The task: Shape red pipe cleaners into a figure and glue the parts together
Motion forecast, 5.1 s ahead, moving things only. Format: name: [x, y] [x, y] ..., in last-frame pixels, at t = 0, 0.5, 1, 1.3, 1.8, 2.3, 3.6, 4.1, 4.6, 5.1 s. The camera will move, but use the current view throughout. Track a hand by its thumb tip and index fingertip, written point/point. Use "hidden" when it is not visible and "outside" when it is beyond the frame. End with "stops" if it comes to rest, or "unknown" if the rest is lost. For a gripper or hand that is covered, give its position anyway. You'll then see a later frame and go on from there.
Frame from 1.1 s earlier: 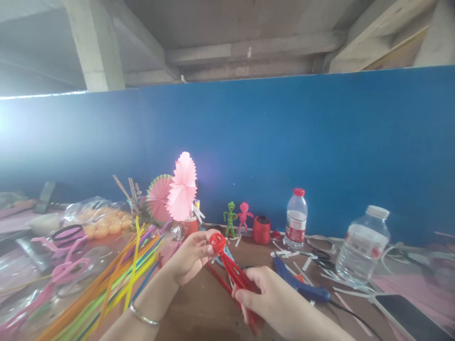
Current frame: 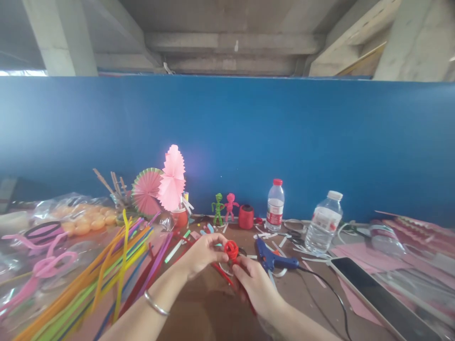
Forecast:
red pipe cleaner bundle with woven ball head: [232, 253] [228, 266] [231, 265] [234, 269] [235, 266] [236, 263] [237, 260] stops
left hand: [230, 258]/[230, 248] [228, 281]/[241, 255] [231, 276]/[240, 261] [229, 271]/[243, 269] [236, 281]/[246, 265] [239, 274]/[244, 263] [239, 269]/[243, 260] [244, 269]/[244, 261] [241, 268]/[243, 258] [237, 266]/[241, 253]
right hand: [235, 265]/[229, 273] [236, 276]/[233, 290] [237, 275]/[233, 286] [239, 281]/[237, 293] [241, 274]/[238, 283] [245, 269]/[243, 275] [245, 264]/[242, 275] [245, 262]/[244, 276] [244, 263]/[242, 276] [245, 266]/[242, 269]

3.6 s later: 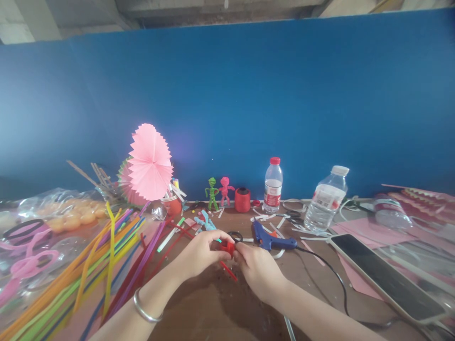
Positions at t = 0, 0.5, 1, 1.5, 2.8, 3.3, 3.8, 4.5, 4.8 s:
red pipe cleaner bundle with woven ball head: [229, 247] [229, 246] [229, 246] [226, 246] [220, 268] [221, 271] stops
left hand: [230, 258]/[235, 248] [235, 257]/[236, 248] [231, 256]/[234, 246] [227, 255]/[233, 240] [223, 276]/[226, 260] [223, 279]/[228, 264] [215, 281]/[225, 267] [222, 286]/[226, 265] [220, 283]/[226, 266]
right hand: [237, 251]/[235, 261] [238, 249]/[237, 262] [236, 251]/[235, 263] [236, 253]/[234, 256] [230, 278]/[225, 271] [233, 284]/[229, 277] [232, 280]/[229, 276] [226, 283]/[222, 285] [228, 281]/[222, 283]

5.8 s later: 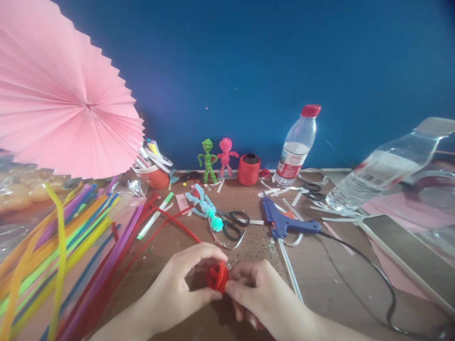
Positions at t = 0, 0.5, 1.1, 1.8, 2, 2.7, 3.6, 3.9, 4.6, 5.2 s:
red pipe cleaner bundle with woven ball head: [219, 278] [220, 277] [221, 283] [220, 283] [222, 282] [222, 279] [232, 270] [233, 259] [238, 244] [243, 237]
left hand: [222, 294]/[226, 264] [224, 299]/[226, 270] [227, 301]/[230, 275] [222, 312]/[211, 303] [225, 315]/[215, 309] [225, 313]/[227, 278] [222, 292]/[227, 301] [212, 273]/[218, 285] [210, 265]/[215, 270] [205, 266]/[212, 271]
right hand: [227, 286]/[225, 299] [228, 289]/[225, 294] [222, 277]/[223, 298] [219, 282]/[217, 292] [221, 283]/[218, 294] [221, 274]/[220, 288] [233, 256]/[238, 282] [240, 259]/[237, 256] [246, 247]/[247, 247] [253, 241]/[261, 251]

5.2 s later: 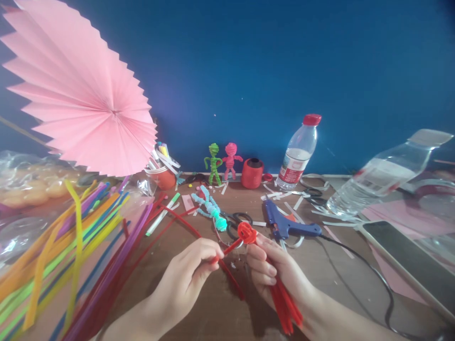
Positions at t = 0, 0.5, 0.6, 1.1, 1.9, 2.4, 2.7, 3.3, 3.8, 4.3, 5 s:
red pipe cleaner bundle with woven ball head: [247, 235] [249, 232] [245, 235] [233, 254] [224, 272] [226, 271] [228, 271] [228, 267] [228, 264] [227, 265] [226, 268]
left hand: [211, 261]/[218, 265] [214, 263]/[220, 269] [218, 267]/[222, 274] [230, 289]/[228, 295] [229, 263]/[225, 277] [230, 260]/[225, 271] [226, 267]/[222, 276] [227, 274]/[219, 270] [230, 272]/[229, 255] [229, 274]/[230, 259] [233, 281]/[231, 258]
right hand: [257, 238]/[264, 249] [257, 238]/[260, 240] [253, 239]/[255, 238] [238, 256]/[244, 252] [234, 281]/[227, 288] [236, 284]/[229, 281] [233, 269]/[229, 294] [236, 276]/[246, 298] [241, 272]/[241, 283] [239, 270]/[238, 277] [242, 271]/[245, 286]

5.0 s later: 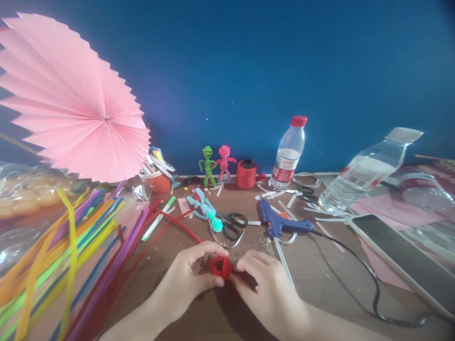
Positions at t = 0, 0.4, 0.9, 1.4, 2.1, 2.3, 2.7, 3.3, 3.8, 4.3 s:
left hand: [228, 280]/[226, 258] [226, 281]/[226, 261] [223, 270]/[226, 249] [225, 278]/[224, 253] [222, 278]/[226, 262] [214, 270]/[223, 261] [221, 275]/[224, 256] [224, 278]/[224, 252] [225, 276]/[225, 251] [215, 268]/[224, 252]
right hand: [237, 270]/[241, 284] [237, 271]/[237, 281] [240, 263]/[233, 270] [239, 265]/[238, 277] [239, 268]/[233, 265] [235, 267]/[227, 262] [235, 263]/[225, 268] [237, 270]/[237, 273] [238, 268]/[230, 261] [237, 263]/[230, 258]

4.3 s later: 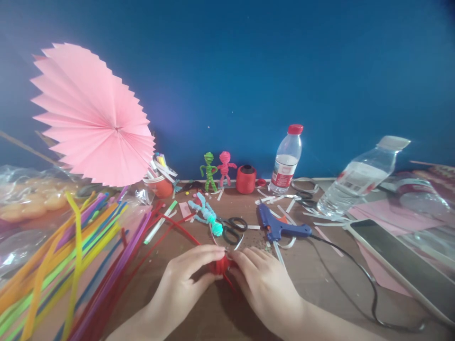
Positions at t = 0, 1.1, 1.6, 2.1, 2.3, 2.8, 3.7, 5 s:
red pipe cleaner bundle with woven ball head: [221, 265] [223, 266] [222, 266] [223, 275] [224, 276] [230, 281] [228, 286] [231, 290]
left hand: [216, 271]/[224, 254] [227, 276]/[227, 257] [225, 280]/[223, 257] [210, 283]/[223, 265] [213, 282]/[223, 266] [208, 286]/[217, 282] [220, 299]/[224, 272] [219, 302]/[234, 276]
right hand: [237, 266]/[231, 261] [236, 267]/[236, 277] [235, 268]/[235, 274] [231, 289]/[227, 268] [232, 287]/[227, 272] [238, 288]/[230, 272] [239, 289]/[224, 276] [244, 283]/[241, 275]

